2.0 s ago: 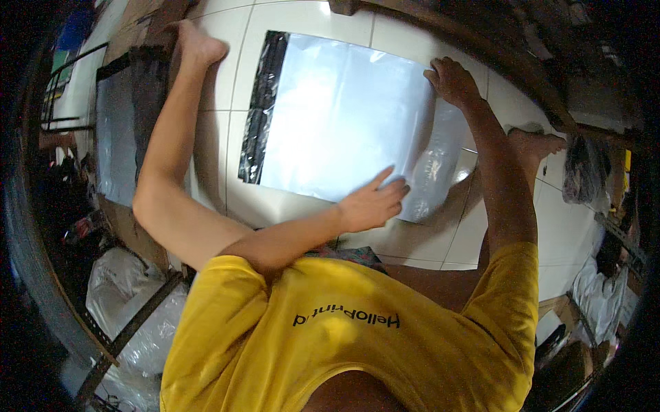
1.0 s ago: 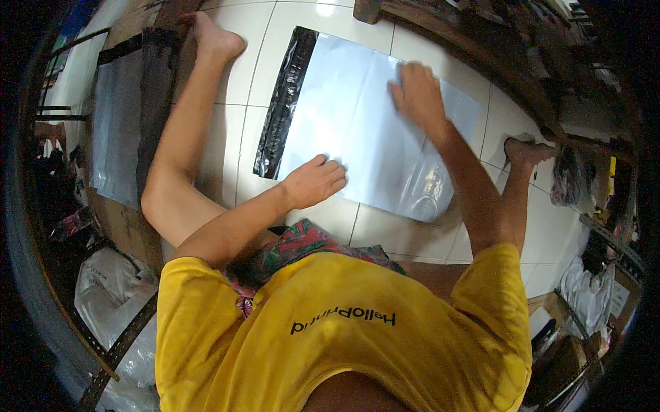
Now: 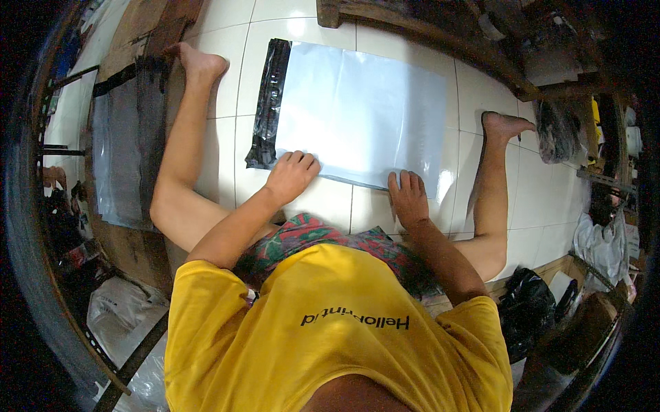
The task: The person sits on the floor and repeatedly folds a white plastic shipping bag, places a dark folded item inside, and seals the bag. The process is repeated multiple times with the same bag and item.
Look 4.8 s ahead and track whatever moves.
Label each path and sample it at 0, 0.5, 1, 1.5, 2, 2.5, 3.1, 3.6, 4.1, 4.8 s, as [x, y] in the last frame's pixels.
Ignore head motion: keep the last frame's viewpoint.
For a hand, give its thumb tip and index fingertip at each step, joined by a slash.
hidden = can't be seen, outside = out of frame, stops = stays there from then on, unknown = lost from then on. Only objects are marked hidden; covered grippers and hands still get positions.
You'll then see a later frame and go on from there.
stack of white plastic mailer bags with black flaps: [353, 115] [355, 114] [358, 113] [351, 115] [355, 114] [356, 115] [345, 91] [346, 86] [338, 94] [415, 74]
left hand: [307, 172]/[312, 163] [275, 165]/[277, 157] [266, 152]/[267, 146] [265, 140]/[254, 124] [284, 160]/[284, 140] [295, 127]/[279, 102] [334, 94]/[333, 81] [353, 106]/[354, 112] [364, 119]/[319, 97] [375, 136]/[337, 83]
right hand: [397, 191]/[394, 173] [418, 191]/[412, 174] [428, 182]/[427, 171] [420, 171]/[420, 148] [417, 172]/[415, 148] [431, 145]/[446, 130] [409, 118]/[402, 84] [381, 107]/[371, 77] [350, 152]/[361, 100] [381, 123]/[373, 96]

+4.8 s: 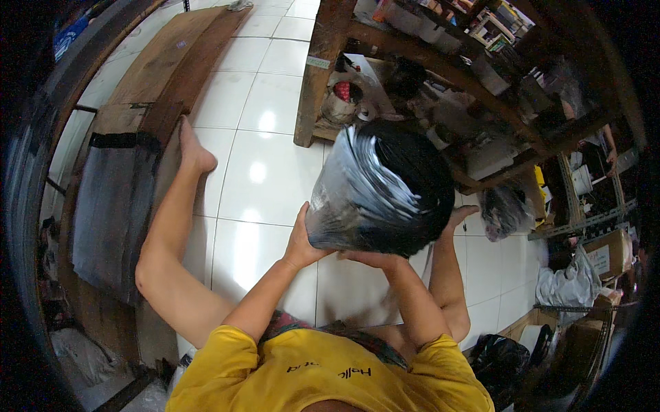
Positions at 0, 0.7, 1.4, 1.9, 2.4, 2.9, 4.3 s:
stack of white plastic mailer bags with black flaps: [373, 196] [390, 205] [384, 229] [393, 226] [391, 224] [403, 222] [400, 222]
left hand: [339, 247]/[309, 201] [348, 256]/[322, 206] [352, 258]/[315, 222] [355, 258]/[316, 224] [347, 257]/[332, 216] [354, 260]/[325, 215] [352, 257]/[328, 214]
right hand: [344, 239]/[338, 215] [359, 265]/[359, 230] [367, 175]/[365, 108] [369, 136]/[375, 85] [351, 164]/[366, 102] [402, 121]/[409, 93] [415, 146]/[414, 86]

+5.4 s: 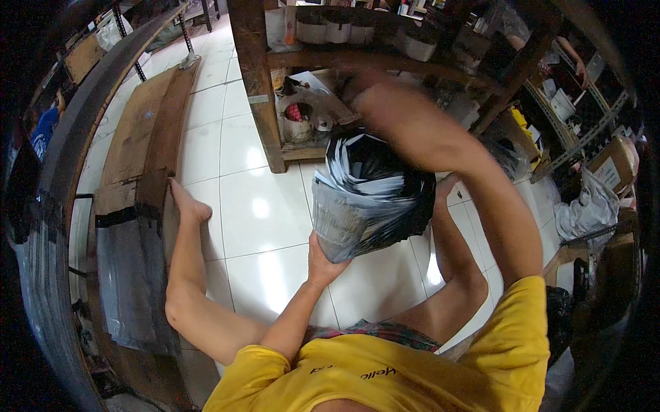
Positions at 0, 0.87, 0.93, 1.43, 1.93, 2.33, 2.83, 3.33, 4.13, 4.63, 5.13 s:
stack of white plastic mailer bags with black flaps: [369, 198] [371, 219] [370, 211] [355, 177] [334, 242] [356, 249] [352, 247] [334, 249] [406, 241] [442, 246] [420, 265]
left hand: [352, 254]/[320, 223] [356, 251]/[327, 223] [355, 251]/[327, 224] [343, 245]/[322, 223] [333, 263]/[315, 245] [364, 266]/[347, 245] [335, 262]/[313, 239] [291, 238]/[274, 232] [328, 199]/[329, 190] [407, 253]/[401, 244] [383, 275]/[372, 269]
right hand: [358, 134]/[346, 88] [320, 174]/[312, 111] [320, 153]/[315, 91] [377, 167]/[372, 130] [335, 241]/[346, 236] [369, 242]/[375, 244] [371, 261]/[372, 261] [368, 261]/[370, 260] [453, 188]/[461, 174] [478, 239]/[487, 231] [462, 259]/[469, 255]

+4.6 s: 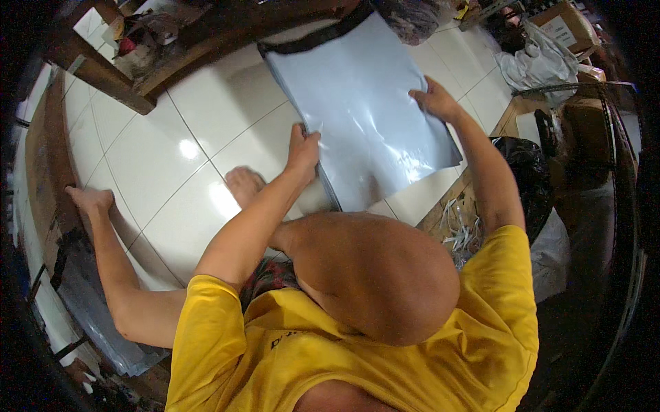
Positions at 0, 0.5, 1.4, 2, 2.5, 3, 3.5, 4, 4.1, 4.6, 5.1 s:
stack of white plastic mailer bags with black flaps: [363, 111] [348, 141] [343, 142] [353, 135] [356, 131] [355, 125] [348, 138] [354, 139] [354, 139] [357, 131] [352, 136]
left hand: [320, 133]/[311, 126] [308, 168]/[294, 166] [308, 149]/[305, 153] [304, 142]/[296, 144] [306, 125]/[293, 127] [305, 124]/[294, 123] [291, 141]/[285, 138] [246, 142]/[249, 142] [228, 145]/[232, 145] [240, 111]/[236, 102] [300, 82]/[295, 79]
right hand: [409, 93]/[418, 83] [399, 121]/[406, 115] [404, 119]/[403, 117] [406, 109]/[405, 112] [406, 104]/[403, 106] [406, 102]/[406, 99] [433, 136]/[440, 134] [373, 208]/[373, 215] [370, 206]/[371, 210] [371, 203]/[373, 208] [368, 210]/[366, 219]

